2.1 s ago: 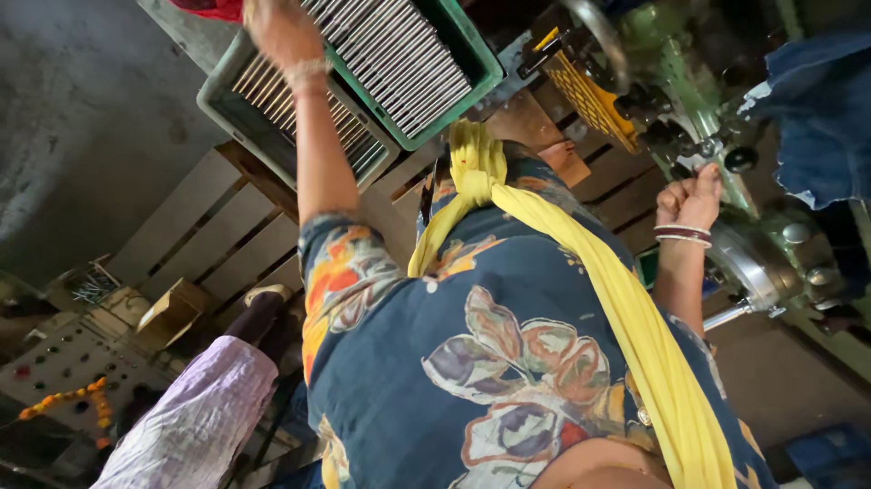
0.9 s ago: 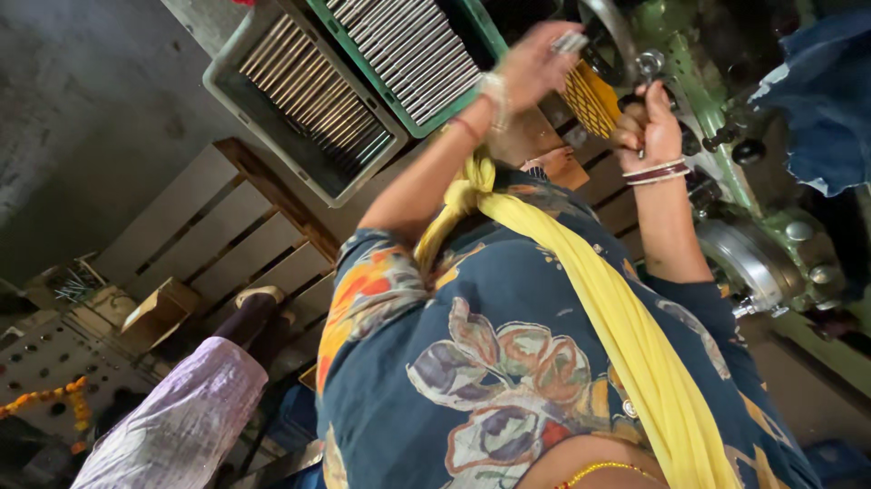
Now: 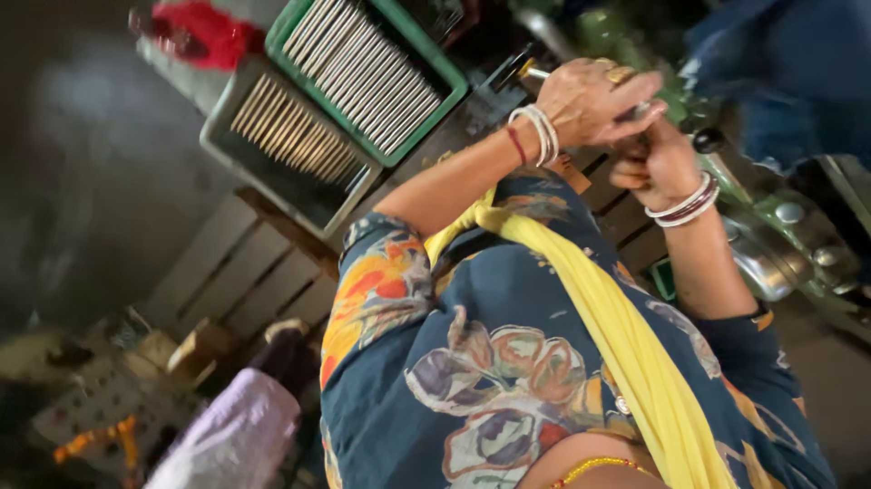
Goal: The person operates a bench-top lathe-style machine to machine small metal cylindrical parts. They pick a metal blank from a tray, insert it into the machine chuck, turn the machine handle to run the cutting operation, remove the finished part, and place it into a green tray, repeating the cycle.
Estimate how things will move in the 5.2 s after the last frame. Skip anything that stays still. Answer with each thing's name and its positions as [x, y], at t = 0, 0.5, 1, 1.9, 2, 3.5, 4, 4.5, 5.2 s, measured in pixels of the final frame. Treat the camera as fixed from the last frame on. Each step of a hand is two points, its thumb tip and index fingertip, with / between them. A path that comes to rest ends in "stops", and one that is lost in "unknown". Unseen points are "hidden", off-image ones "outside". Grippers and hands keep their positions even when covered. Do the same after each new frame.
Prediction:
steel rod: [565, 83] [734, 41] outside outside outside outside outside outside hidden
round steel driving collar with pin: [637, 111] [784, 149] hidden hidden hidden hidden outside outside hidden
left hand: [645, 121]/[650, 89] [771, 157]/[795, 136] outside outside outside outside outside outside outside
right hand: [652, 105]/[636, 140] [665, 161]/[658, 180] outside outside outside outside outside unknown

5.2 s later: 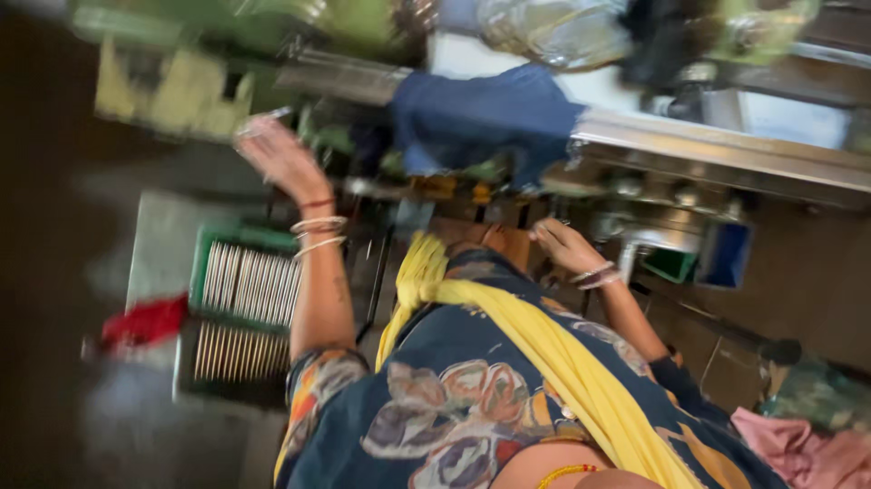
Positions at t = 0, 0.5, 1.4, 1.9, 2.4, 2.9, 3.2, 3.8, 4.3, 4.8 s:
small steel ring-headed wrench: hidden [414, 193] [373, 189] [464, 174] [499, 163] [472, 164] [456, 176] [388, 201] hidden hidden
steel rod: [264, 121] [366, 227] [358, 216] hidden hidden hidden hidden hidden hidden hidden
steel rod: hidden hidden hidden hidden hidden hidden [239, 334] [366, 246] [355, 226] [403, 250]
round steel driving collar with pin: [249, 130] [398, 202] [351, 201] hidden hidden hidden hidden [362, 202] [362, 219] [406, 250]
left hand: [277, 111]/[262, 106] [406, 207]/[385, 187] [366, 209]/[348, 202] unknown
right hand: [541, 231]/[540, 235] [417, 184]/[419, 195] [384, 182]/[389, 188] [478, 180]/[477, 187] [511, 170]/[513, 175] [487, 168]/[489, 177] [466, 184]/[469, 191] [403, 194]/[400, 203] [396, 209]/[397, 221] [430, 224]/[428, 253]

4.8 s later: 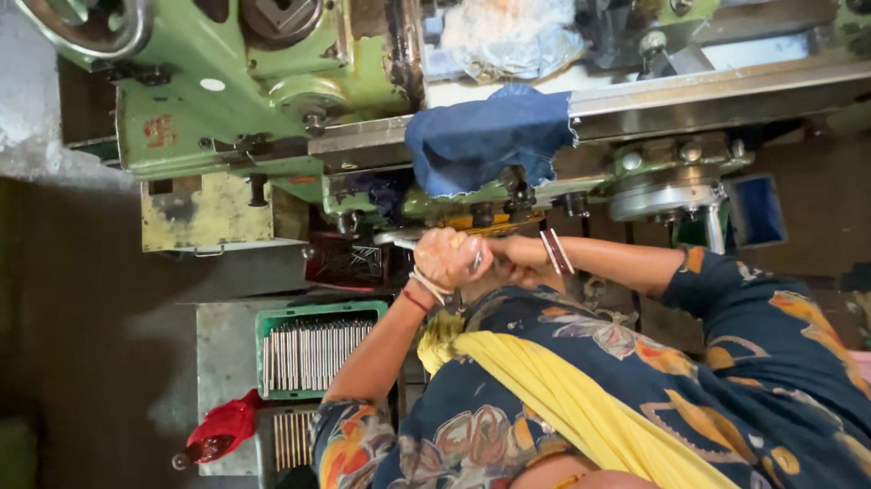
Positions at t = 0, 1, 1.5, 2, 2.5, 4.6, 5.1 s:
steel rod: [474, 261] [445, 175] outside outside outside hidden outside
round steel driving collar with pin: [476, 259] [445, 174] [477, 32] outside outside hidden hidden
left hand: [489, 245]/[469, 256] [465, 142]/[444, 166] outside outside outside unknown
right hand: [483, 240]/[490, 267] [653, 106]/[651, 106] outside outside outside outside outside

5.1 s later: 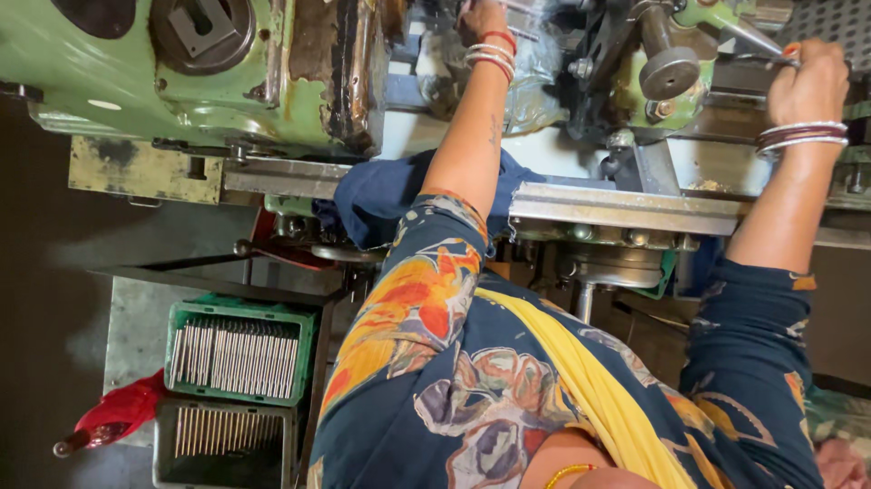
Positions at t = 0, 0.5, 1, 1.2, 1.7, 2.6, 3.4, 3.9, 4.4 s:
steel tailstock lever with black knob: [755, 38] [741, 60] [757, 54] stops
small steel ring-headed wrench: hidden hidden hidden hidden [521, 267] [362, 285] [473, 232] [484, 217] [490, 216]
steel rod: hidden hidden hidden hidden [225, 203] [290, 298] hidden hidden hidden
round steel driving collar with pin: hidden hidden hidden hidden [210, 188] [346, 294] hidden hidden hidden
left hand: outside outside [539, 24]/[531, 25] [565, 15]/[561, 8] [245, 182]/[214, 175] [346, 291]/[337, 276] unknown
right hand: [797, 72]/[790, 61] [757, 100]/[763, 79] unknown

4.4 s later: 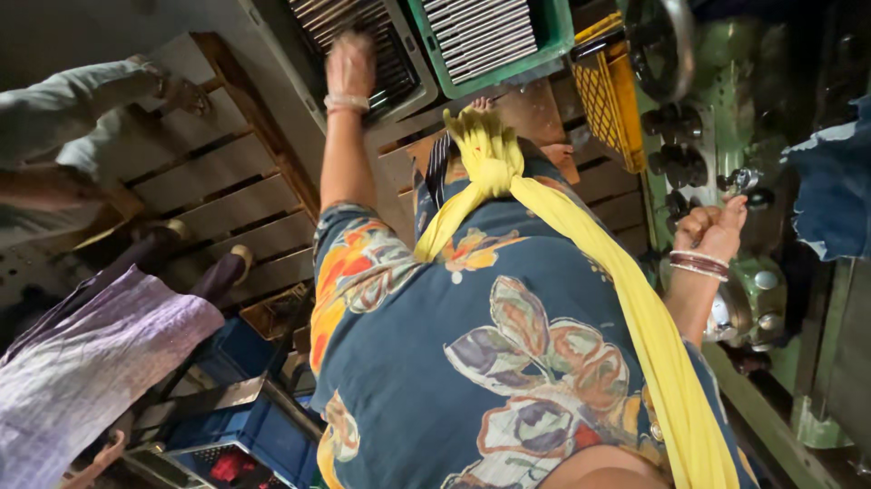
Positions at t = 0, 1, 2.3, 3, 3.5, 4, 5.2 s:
small steel ring-headed wrench: [743, 182] [692, 82] hidden [717, 182] outside hidden hidden
steel rod: hidden [597, 77] [699, 192] [636, 72] outside hidden outside
round steel driving collar with pin: hidden [639, 44] hidden [655, 79] outside outside outside
left hand: [364, 41]/[366, 37] [626, 56]/[642, 23] [691, 191]/[699, 170] [688, 81]/[648, 71] outside outside outside
right hand: [750, 197]/[732, 200] [699, 101]/[680, 110] [691, 155]/[666, 185] [707, 179]/[700, 180] outside outside outside

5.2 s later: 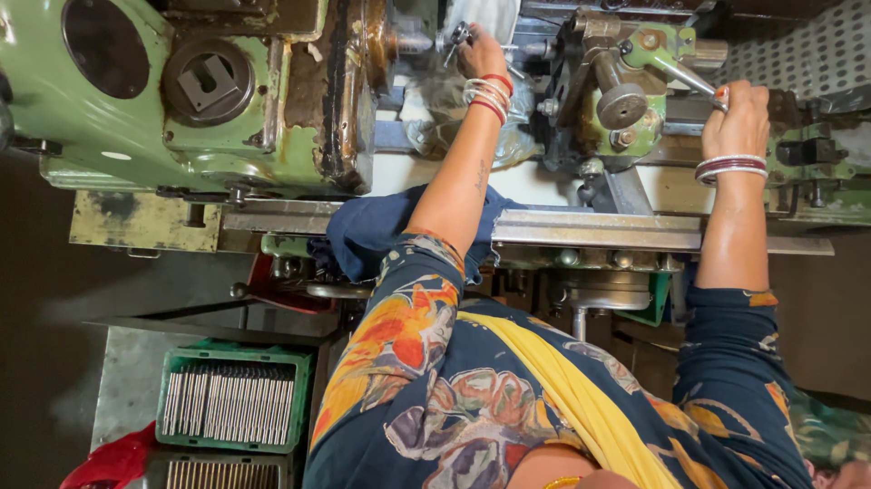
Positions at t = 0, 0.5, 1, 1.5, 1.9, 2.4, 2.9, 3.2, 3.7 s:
steel tailstock lever with black knob: [691, 77] [689, 78] [694, 80] [684, 92] [696, 75] [680, 94] [689, 81] hidden hidden
steel rod: [509, 71] [508, 67] [506, 66] [488, 53] [486, 65] [483, 51] [485, 44] [485, 44] hidden
round steel driving collar with pin: [461, 33] [461, 33] [464, 31] [444, 35] [445, 50] [438, 47] [437, 39] [437, 34] hidden
left hand: [463, 4]/[470, 22] [462, 6]/[471, 27] outside/[477, 20] outside/[467, 18] [446, 12]/[458, 36] [434, 10]/[456, 21] [513, 38]/[504, 54] [564, 31]/[565, 33] [254, 245]/[254, 240]
right hand: [726, 107]/[723, 96] [726, 105]/[723, 96] [729, 110]/[725, 100] [715, 118]/[718, 105] [737, 94]/[734, 88] [704, 130]/[709, 118] [755, 183]/[752, 164] [586, 241]/[579, 236] [500, 291]/[503, 297]

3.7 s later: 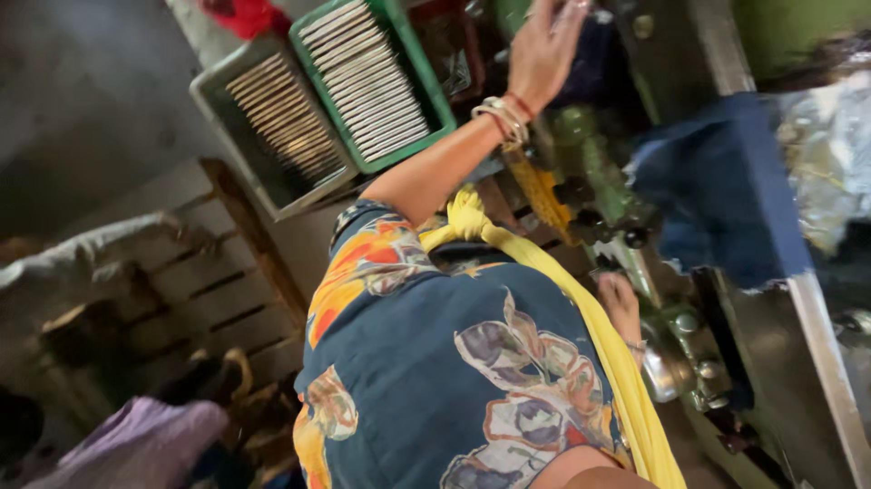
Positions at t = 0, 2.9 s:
left hand: [581, 3]/outside [354, 161]/[357, 160]
right hand: [603, 276]/[597, 281] [628, 180]/[617, 188]

